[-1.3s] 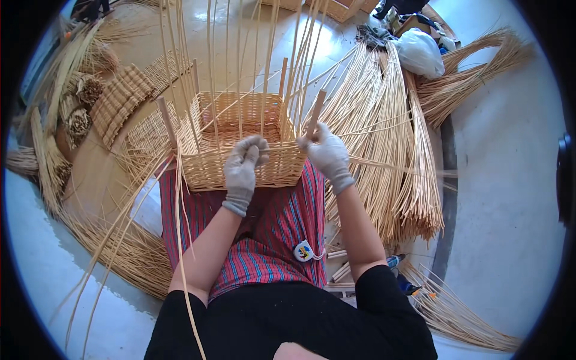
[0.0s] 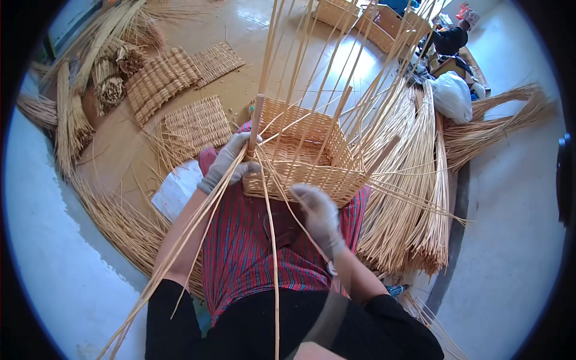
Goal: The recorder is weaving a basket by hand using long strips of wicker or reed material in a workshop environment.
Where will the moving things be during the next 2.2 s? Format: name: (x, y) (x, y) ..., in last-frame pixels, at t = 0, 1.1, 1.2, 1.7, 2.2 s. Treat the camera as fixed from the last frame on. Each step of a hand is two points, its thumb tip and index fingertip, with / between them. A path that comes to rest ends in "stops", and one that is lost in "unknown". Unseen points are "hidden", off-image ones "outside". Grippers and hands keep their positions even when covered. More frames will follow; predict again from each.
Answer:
long thin wicker strand: (295, 214) (345, 175) (358, 180) (372, 174) (385, 186)
left hand: (263, 170)/(259, 139) (262, 182)/(254, 168) (276, 169)/(271, 154) (292, 156)/(287, 155) (317, 180)/(333, 160)
right hand: (300, 197)/(297, 189) (266, 141)/(267, 141) (279, 155)/(280, 152) (338, 147)/(351, 131) (374, 186)/(383, 173)

